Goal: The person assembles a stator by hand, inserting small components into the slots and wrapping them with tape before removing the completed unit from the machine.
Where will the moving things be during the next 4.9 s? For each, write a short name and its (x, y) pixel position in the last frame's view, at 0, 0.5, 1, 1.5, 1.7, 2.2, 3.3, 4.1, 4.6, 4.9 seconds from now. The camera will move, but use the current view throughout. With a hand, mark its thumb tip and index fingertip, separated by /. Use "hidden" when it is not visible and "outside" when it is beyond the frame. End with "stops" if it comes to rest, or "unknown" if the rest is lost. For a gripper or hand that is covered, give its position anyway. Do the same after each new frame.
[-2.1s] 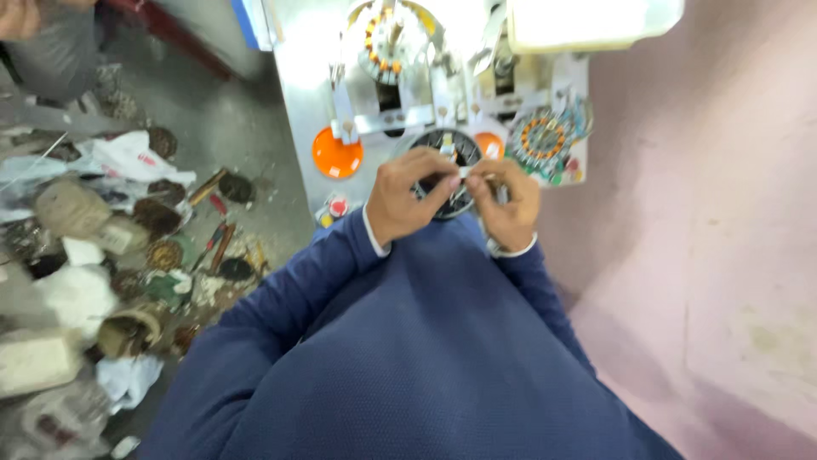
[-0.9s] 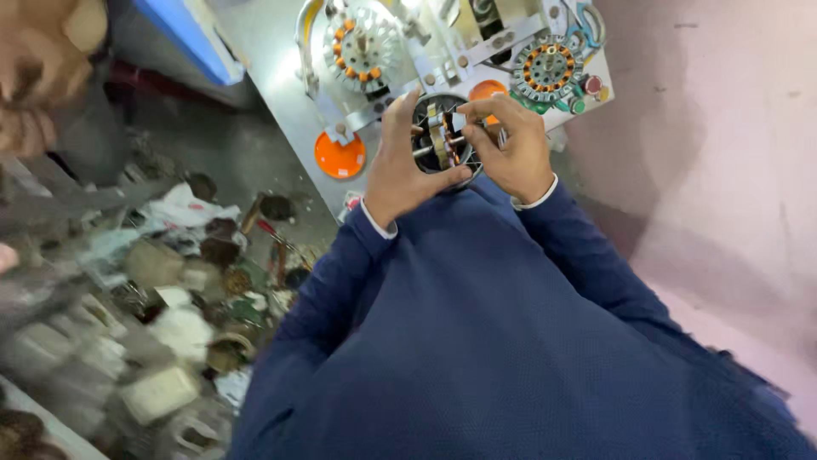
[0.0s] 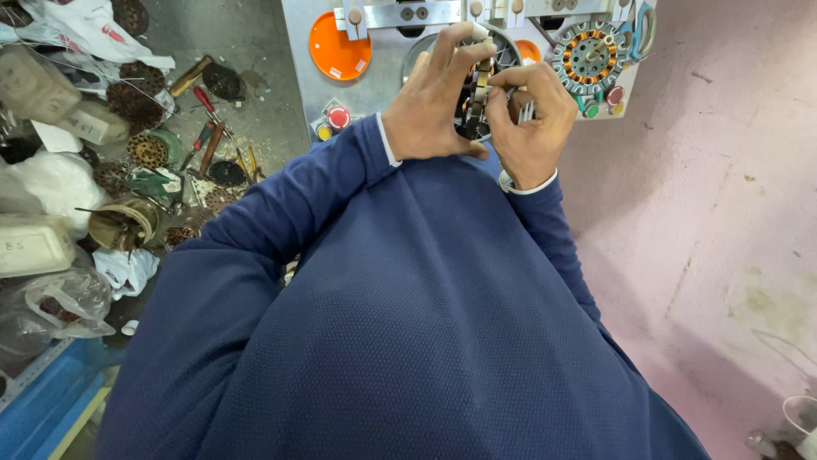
metal stator with copper windings and shaft: (480, 84) (488, 73) (484, 77) (487, 80) (480, 82) hidden hidden (509, 51) stops
bunch of white insulation papers: (526, 112) (538, 115) (539, 103) (535, 110) (531, 110) (510, 138) (512, 131) (556, 115) (551, 125) (548, 127)
small white insulation paper: (492, 80) (495, 88) (483, 93) (484, 98) (477, 99) hidden hidden hidden hidden hidden
small white insulation paper: hidden hidden hidden hidden hidden hidden hidden (525, 85) (521, 87) (519, 102)
left hand: (479, 156)/(490, 48) (479, 96)/(472, 70) (471, 88)/(474, 76) (472, 94)/(472, 80) (466, 92)/(471, 68) (510, 124)/(498, 114) (516, 128)/(514, 108) (526, 82)/(517, 70) (514, 90)/(512, 80) (514, 103)/(512, 95)
right hand: (499, 85)/(500, 81) (498, 98)/(511, 74) (491, 92)/(501, 83) (494, 97)/(499, 92) (494, 95)/(501, 77) (572, 76)/(507, 50) (575, 65)/(498, 50) (535, 92)/(536, 87) (526, 94)/(539, 89) (527, 100)/(535, 101)

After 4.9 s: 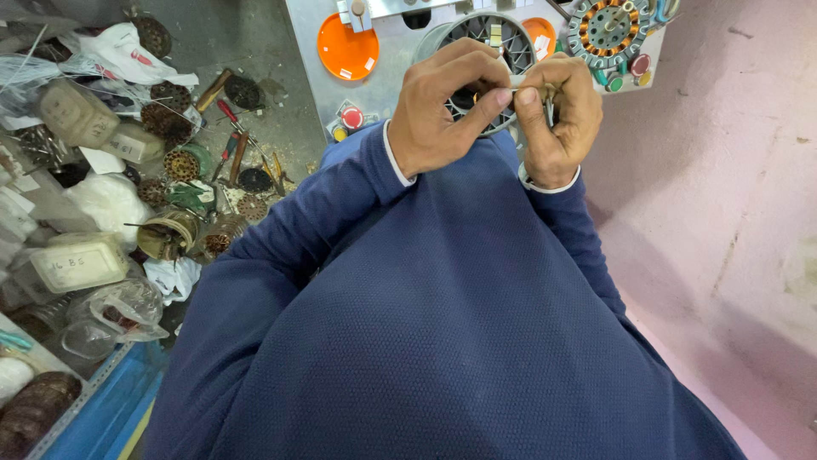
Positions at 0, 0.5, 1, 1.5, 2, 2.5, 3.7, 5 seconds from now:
metal stator with copper windings and shaft: (495, 41) (495, 41) (497, 75) (495, 75) (501, 69) (500, 62) (495, 83) (497, 34)
bunch of white insulation papers: (550, 112) (549, 99) (552, 87) (545, 92) (550, 96) (559, 91) (555, 91) hidden
small white insulation paper: (514, 89) (506, 75) (512, 58) (508, 63) (508, 77) (510, 69) (496, 75) hidden
left hand: (508, 93)/(505, 84) (500, 93)/(501, 77) (505, 132)/(507, 24) (499, 131)/(499, 29) (506, 105)/(478, 32) (499, 82)/(488, 62) (481, 85)/(477, 72) (497, 85)/(491, 82)
right hand: (524, 86)/(534, 85) (512, 81)/(518, 62) (515, 61)/(521, 50) (514, 64)/(519, 58) (521, 76)/(518, 69) (516, 77)/(532, 54) (502, 83)/(513, 75) (495, 104)/(504, 93)

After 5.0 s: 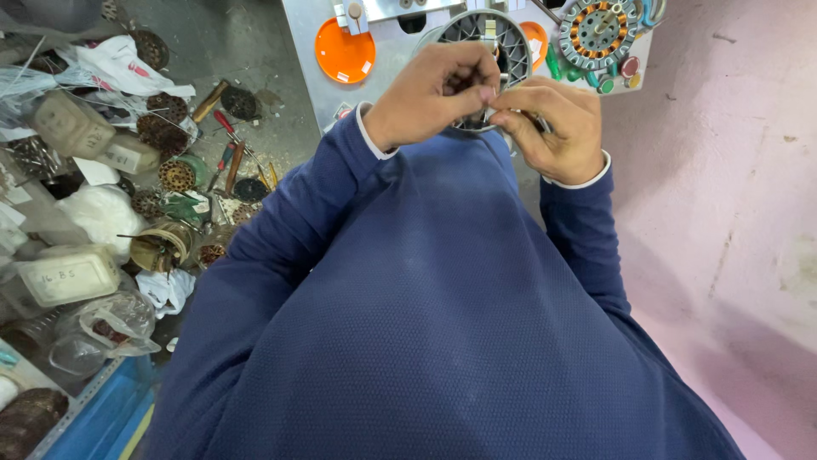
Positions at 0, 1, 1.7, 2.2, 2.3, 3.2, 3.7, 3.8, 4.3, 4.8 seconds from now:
metal stator with copper windings and shaft: (490, 45) (490, 45) (496, 79) (495, 80) (494, 82) (501, 72) (500, 75) (500, 76) (498, 76) (501, 64)
bunch of white insulation papers: hidden (546, 118) (542, 95) (549, 94) (551, 94) (563, 91) hidden hidden hidden (531, 134)
small white insulation paper: (489, 112) (498, 88) (507, 65) (503, 73) (502, 73) (511, 70) (502, 71) (501, 71) (500, 74) hidden
left hand: (494, 93)/(488, 91) (488, 100)/(486, 92) (505, 138)/(509, 23) (500, 143)/(508, 26) (500, 147)/(508, 31) (493, 75)/(492, 64) (485, 77)/(488, 72) (487, 78)/(489, 71) (485, 79)/(491, 70) (516, 129)/(518, 117)
right hand: (491, 112)/(500, 101) (503, 91)/(513, 70) (513, 67)/(519, 61) (515, 74)/(515, 69) (516, 75)/(514, 68) (519, 72)/(529, 63) (509, 80)/(515, 73) (509, 82)/(515, 77) (520, 81)/(521, 73) (592, 64)/(513, 65)

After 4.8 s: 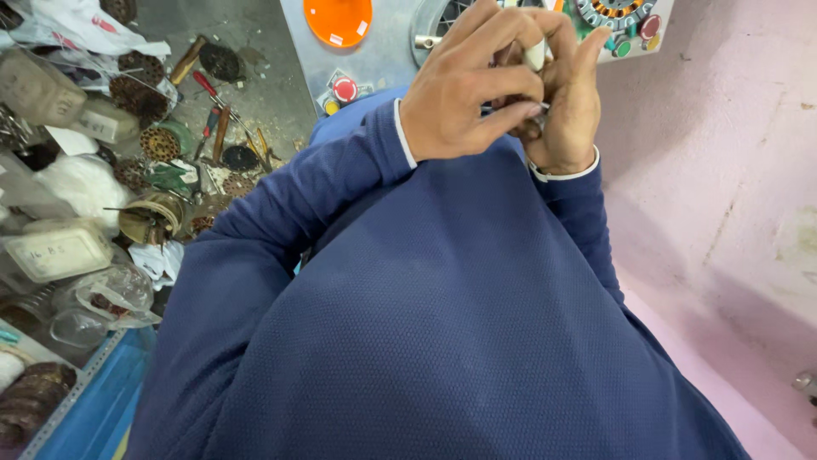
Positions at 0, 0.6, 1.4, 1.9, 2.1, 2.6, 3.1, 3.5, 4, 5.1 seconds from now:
metal stator with copper windings and shaft: (511, 34) (517, 14) (517, 14) (517, 14) (517, 14) (517, 14) (507, 48) (506, 51) (511, 33) (509, 0)
bunch of white insulation papers: (539, 115) (537, 109) (567, 90) (568, 99) (563, 103) (579, 70) (564, 69) (553, 67) (581, 55) (551, 67)
small white insulation paper: hidden (532, 61) (526, 58) (520, 67) (515, 76) (538, 35) (518, 44) (512, 46) (519, 41) hidden
left hand: (524, 111)/(527, 98) (532, 91)/(543, 76) (516, 64)/(516, 52) (506, 77)/(505, 67) (502, 80)/(501, 73) (521, 97)/outside (511, 118)/outside (501, 130)/outside (502, 47)/(499, 29) (488, 44)/outside
right hand: (615, 36)/(523, 34) (586, 34)/(526, 69) (535, 59)/(549, 50) (522, 72)/(537, 72) (516, 72)/(532, 70) (543, 42)/(552, 26) (525, 45)/(529, 38) (519, 46)/(529, 39) (525, 44)/(536, 35) (569, 31)/(554, 0)

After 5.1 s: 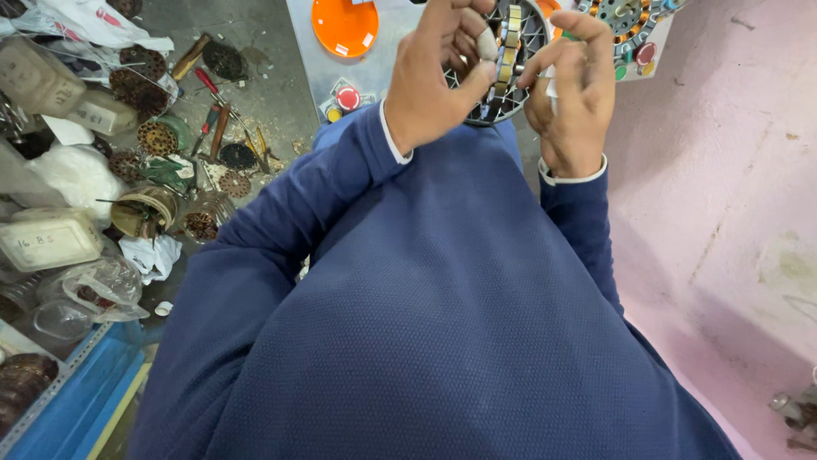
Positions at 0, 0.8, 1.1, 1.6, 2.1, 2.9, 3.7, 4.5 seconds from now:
bunch of white insulation papers: (551, 87) (559, 103) (562, 109) (565, 110) (565, 106) (559, 93) (568, 95) (562, 81)
small white insulation paper: hidden (509, 65) (522, 68) (524, 67) (517, 75) (516, 58) (514, 69) (506, 49)
left hand: (492, 63)/(490, 11) (502, 60)/(498, 34) (517, 71)/(510, 53) (514, 76)/(513, 62) (508, 90)/(504, 80) (503, 128)/(524, 9) (502, 82)/(494, 12) (490, 59)/(494, 47)
right hand: (570, 54)/(556, 24) (504, 80)/(518, 72) (528, 73)/(541, 68) (528, 76)/(540, 69) (520, 80)/(529, 66) (524, 60)/(527, 56) (526, 70)/(544, 42) (515, 61)/(524, 55)

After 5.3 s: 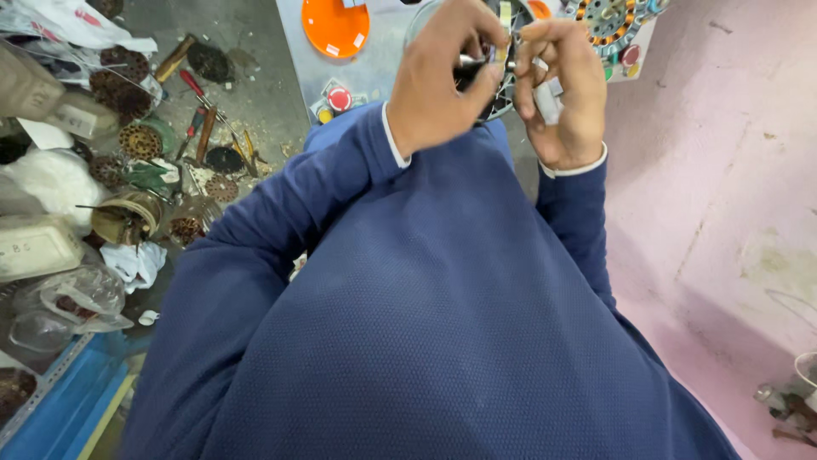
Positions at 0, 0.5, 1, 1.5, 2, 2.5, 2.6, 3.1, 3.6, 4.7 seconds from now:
metal stator with copper windings and shaft: (503, 41) (503, 41) (503, 41) (503, 41) (503, 41) (503, 41) (503, 41) (523, 59) (522, 68) (524, 65)
bunch of white insulation papers: (548, 100) (550, 113) (534, 117) (545, 123) hidden hidden hidden (572, 86) (562, 97) (566, 84)
small white insulation paper: hidden hidden (551, 84) (536, 63) (534, 63) (531, 74) (523, 76) (534, 36) (522, 55) (516, 47)
left hand: (496, 66)/(496, 39) (531, 110)/(542, 92) (529, 81)/(532, 69) (519, 63)/(510, 53) (526, 62)/(522, 53) (521, 79)/(517, 71) (513, 78)/(511, 71) (511, 120)/outside (501, 127)/(527, 14) (502, 56)/(507, 42)
right hand: (582, 40)/(535, 40) (640, 12)/(537, 22) (593, 50)/(535, 79) (549, 70)/(557, 62) (542, 67)/(553, 60) (536, 75)/(547, 75) (528, 75)/(541, 74) (538, 42)/(548, 24) (531, 55)/(535, 50) (524, 56)/(532, 50)

